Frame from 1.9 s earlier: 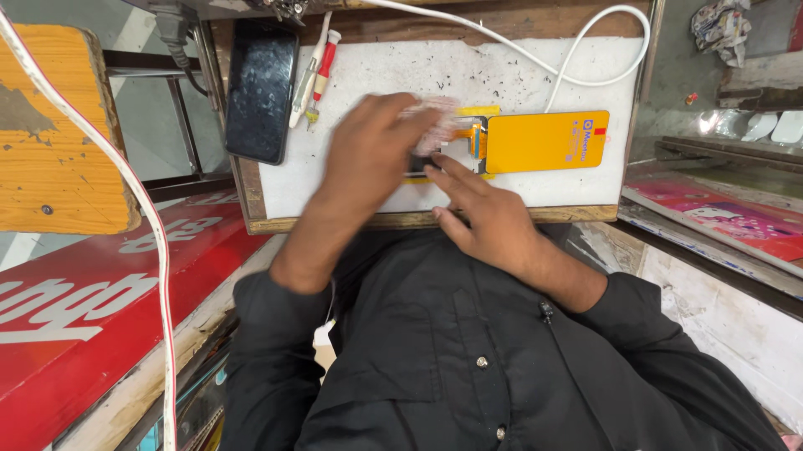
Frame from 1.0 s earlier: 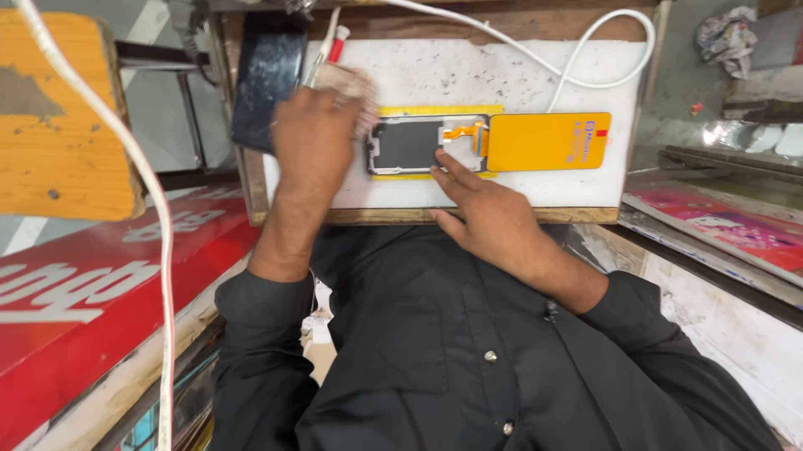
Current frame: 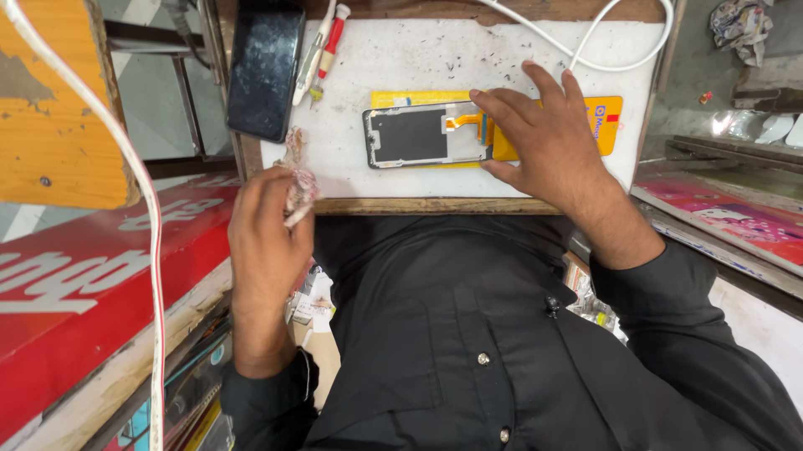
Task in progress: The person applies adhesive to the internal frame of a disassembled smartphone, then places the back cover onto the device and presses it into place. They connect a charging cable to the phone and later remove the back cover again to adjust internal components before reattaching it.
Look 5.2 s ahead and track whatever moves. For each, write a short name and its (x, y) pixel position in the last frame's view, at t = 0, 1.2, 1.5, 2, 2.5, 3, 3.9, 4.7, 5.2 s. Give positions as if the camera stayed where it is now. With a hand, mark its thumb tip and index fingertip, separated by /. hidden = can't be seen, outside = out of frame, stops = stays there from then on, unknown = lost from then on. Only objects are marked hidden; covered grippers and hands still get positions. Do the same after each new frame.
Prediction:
pink patterned cloth: (296, 185) (252, 49) (252, 49) (252, 49) (253, 28) (253, 202) (510, 176) (341, 135) (420, 160)
replacement screen with yellow backing: (558, 128) (555, 129) (561, 101) (436, 123) (354, 133) (362, 124) (362, 124) (364, 109) (356, 98)
open smartphone frame: (428, 135) (419, 128) (424, 128) (429, 144) (408, 151) (438, 147) (429, 140) (435, 132) (441, 126)
left hand: (305, 200)/(296, 186) (523, 169)/(542, 112) (532, 160)/(537, 86) (470, 174)/(450, 87) (261, 65)/(209, 12) (288, 210)/(262, 202) (486, 189)/(499, 173) (343, 139)/(358, 95) (330, 134)/(342, 86)
right hand: (490, 168)/(477, 95) (564, 172)/(529, 81) (606, 146)/(633, 54) (463, 176)/(495, 87) (417, 171)/(402, 94) (422, 177)/(415, 97) (482, 160)/(489, 97) (488, 169)/(496, 101) (485, 170)/(504, 100)

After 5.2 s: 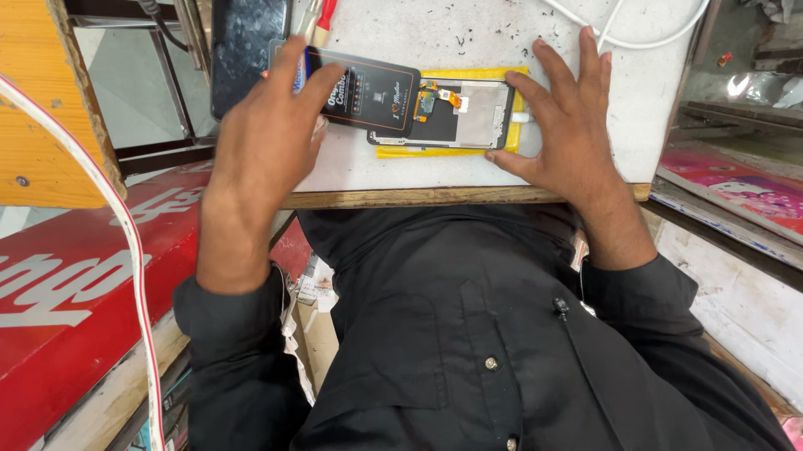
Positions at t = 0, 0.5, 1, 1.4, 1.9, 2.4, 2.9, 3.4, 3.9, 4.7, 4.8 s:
pink patterned cloth: (418, 156) (516, 185) (467, 105) (499, 143) (473, 212) (489, 202) (523, 195) (559, 157) (556, 162) hidden hidden
replacement screen with yellow backing: (346, 90) (336, 99) (336, 99) (336, 99) (336, 99) (336, 99) (334, 103) (409, 126) (437, 121) stops
left hand: (321, 130)/(329, 77) (493, 211)/(487, 159) (455, 178)/(451, 145) (461, 181)/(452, 141) (453, 223)/(458, 187) (484, 217)/(491, 176) (316, 126)/(358, 75) (401, 168)/(422, 106) (424, 163)/(447, 109) (419, 159)/(447, 107) (420, 157)/(447, 106)
right hand: (489, 159)/(509, 82) (505, 174)/(524, 132) (492, 102)/(484, 73) (513, 164)/(491, 133) (485, 218)/(478, 172) (501, 219)/(504, 165) (537, 190)/(539, 156) (567, 154)/(574, 133) (548, 153)/(545, 147) unknown

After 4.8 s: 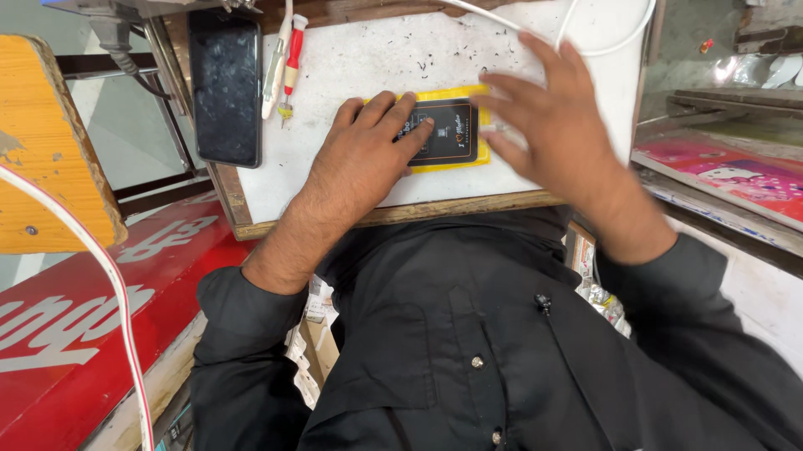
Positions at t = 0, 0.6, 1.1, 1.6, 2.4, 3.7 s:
replacement screen with yellow backing: (414, 133) (417, 129) (410, 133) (426, 149) (427, 148) (448, 151)
open smartphone frame: (415, 135) (415, 135) (411, 136) (430, 140) (433, 128) (443, 137)
white charging cable: (561, 45) (561, 45) (561, 45) (597, 81) (601, 101) (560, 86)
left hand: (404, 170)/(425, 120) (408, 170)/(426, 119) (418, 169)/(433, 121) (434, 152)/(425, 136) (419, 165)/(417, 137) (386, 177)/(393, 138)
right hand: (488, 130)/(476, 92) (480, 164)/(476, 139) (458, 155)/(468, 95) (465, 159)/(474, 131) (488, 158)/(494, 138) (491, 145)/(483, 104)

